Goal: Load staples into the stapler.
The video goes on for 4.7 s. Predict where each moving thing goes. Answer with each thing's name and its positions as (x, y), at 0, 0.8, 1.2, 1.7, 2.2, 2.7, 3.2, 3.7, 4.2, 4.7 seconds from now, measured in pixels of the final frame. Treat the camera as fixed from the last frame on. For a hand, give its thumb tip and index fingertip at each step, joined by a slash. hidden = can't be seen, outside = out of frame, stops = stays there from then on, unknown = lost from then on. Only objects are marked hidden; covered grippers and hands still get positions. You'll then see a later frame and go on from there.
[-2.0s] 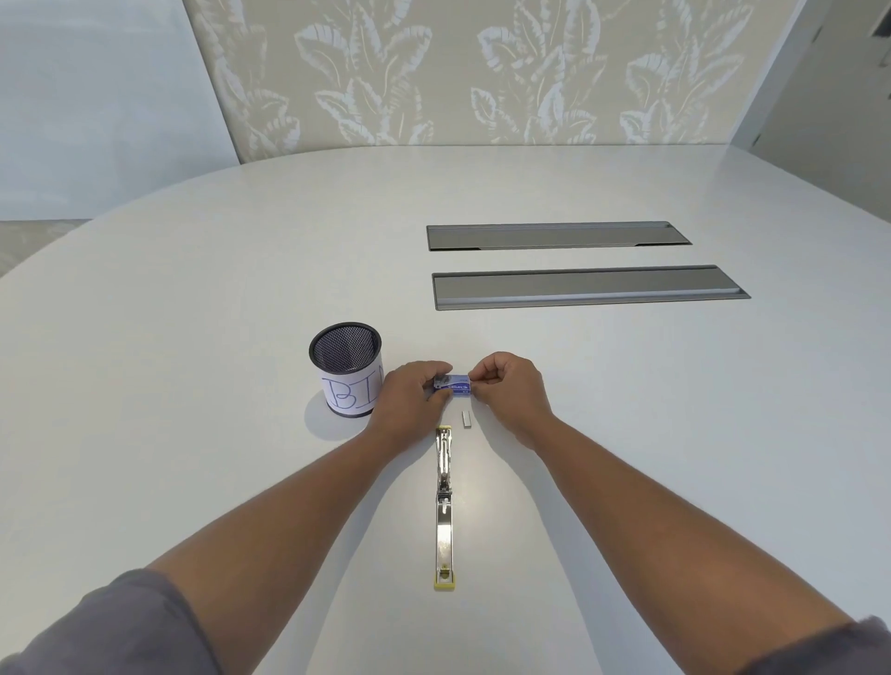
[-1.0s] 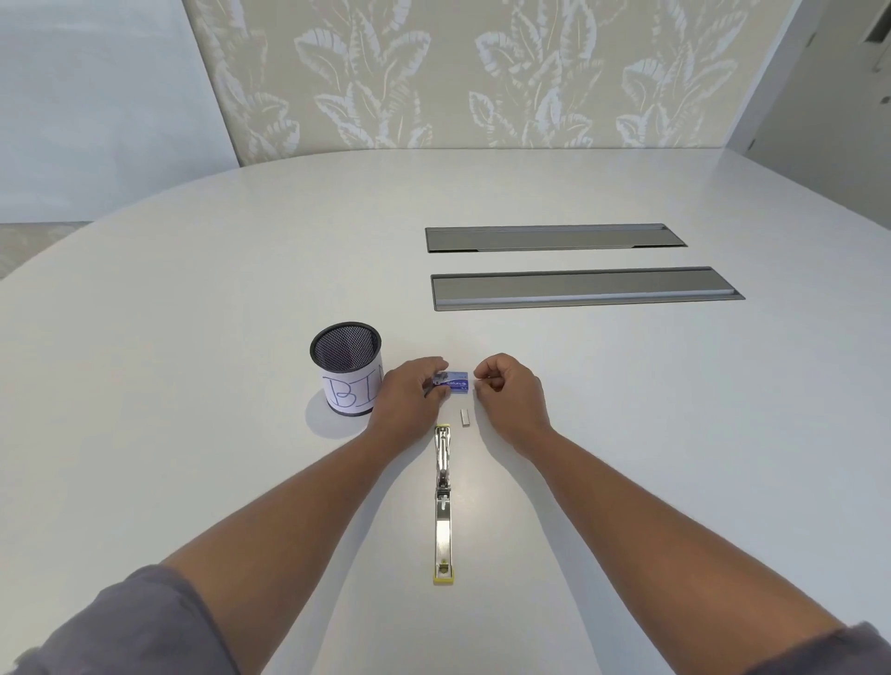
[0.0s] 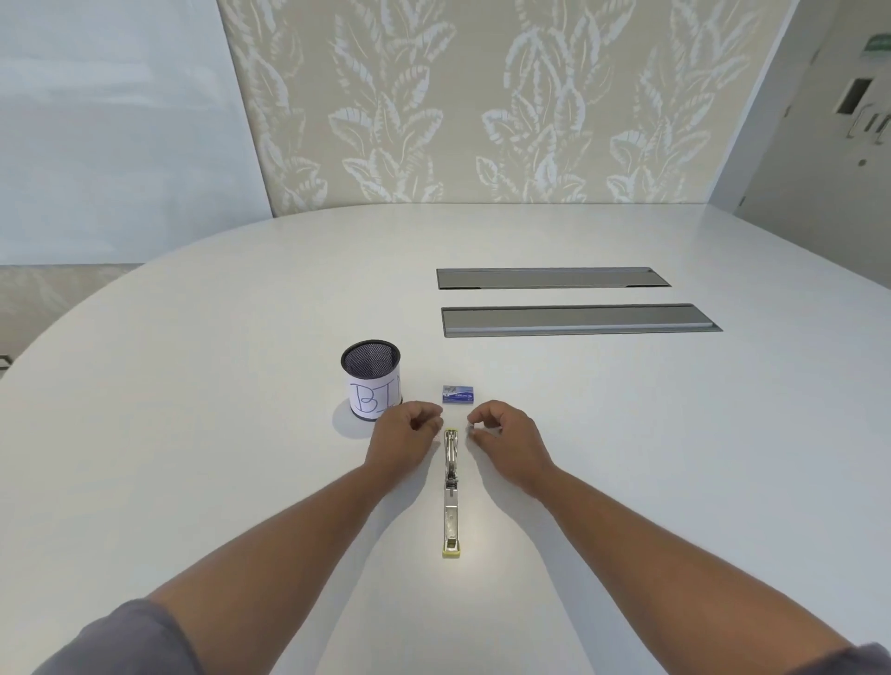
left hand: (437, 422)/(439, 413) (448, 431)/(446, 425) (450, 445)/(448, 441) (448, 443)/(445, 438) (449, 448)/(446, 443) (445, 457)/(441, 438) (439, 447)/(439, 433) stops
right hand: (473, 433)/(471, 427) (450, 456)/(462, 453) (448, 474)/(450, 462) (448, 473)/(449, 464) (451, 473)/(455, 467) (450, 471)/(454, 464) (447, 473)/(451, 466) (449, 463)/(453, 454) (452, 453)/(452, 459) (443, 460)/(457, 472)

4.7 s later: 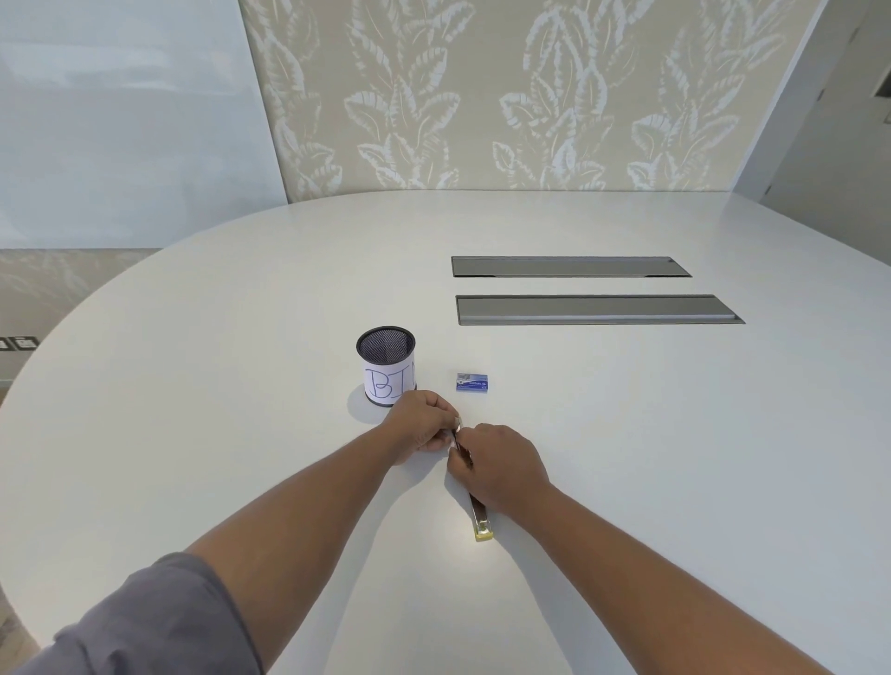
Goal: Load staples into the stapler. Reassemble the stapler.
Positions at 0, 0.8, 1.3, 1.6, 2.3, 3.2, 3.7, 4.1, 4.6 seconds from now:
metal stapler with yellow ends: (472, 490) (469, 482) (465, 482) (462, 484) (467, 484) (465, 481) (468, 481) (470, 462) (473, 446)
left hand: (451, 430)/(454, 423) (451, 429)/(453, 424) (452, 429)/(453, 424) (451, 429)/(452, 426) (453, 433)/(452, 427) (450, 432)/(454, 427) (458, 427)/(456, 425) (457, 426)/(457, 425) (463, 413)/(457, 411)
right hand: (457, 447)/(471, 459) (469, 455)/(463, 442) (474, 454)/(461, 455) (470, 462)/(462, 458) (470, 447)/(463, 446) (466, 436)/(467, 436) (460, 444)/(467, 439) (463, 464)/(463, 427) (468, 451)/(471, 408)

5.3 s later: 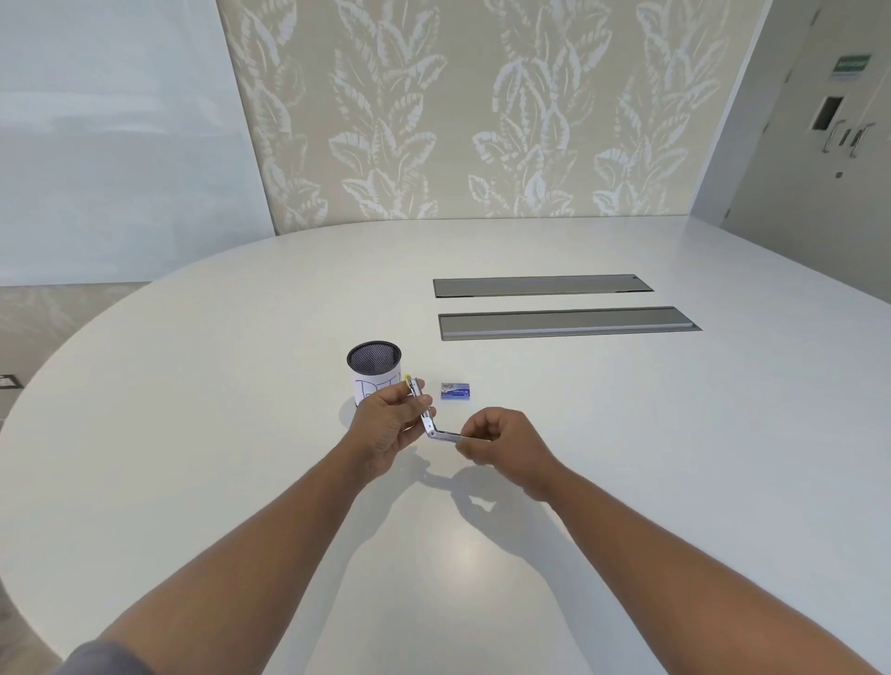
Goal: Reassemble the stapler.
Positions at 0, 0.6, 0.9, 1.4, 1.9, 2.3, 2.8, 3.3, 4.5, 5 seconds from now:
metal stapler with yellow ends: (432, 426) (446, 428) (448, 420) (443, 424) (438, 442) (443, 441) (446, 446) (446, 445) (444, 443) (435, 444)
left hand: (427, 403)/(426, 389) (446, 424)/(453, 409) (451, 419)/(460, 402) (430, 381)/(442, 419) (424, 418)/(421, 434) (431, 408)/(425, 438) (428, 420)/(422, 434) (430, 421)/(424, 432) (433, 409)/(429, 443) (431, 459)/(432, 426)
right hand: (460, 449)/(465, 444) (454, 409)/(457, 405) (452, 401)/(437, 393) (423, 444)/(428, 424) (423, 459)/(453, 453) (433, 450)/(463, 450) (437, 452)/(466, 456) (439, 451)/(465, 456) (438, 449)/(459, 443) (447, 448)/(447, 432)

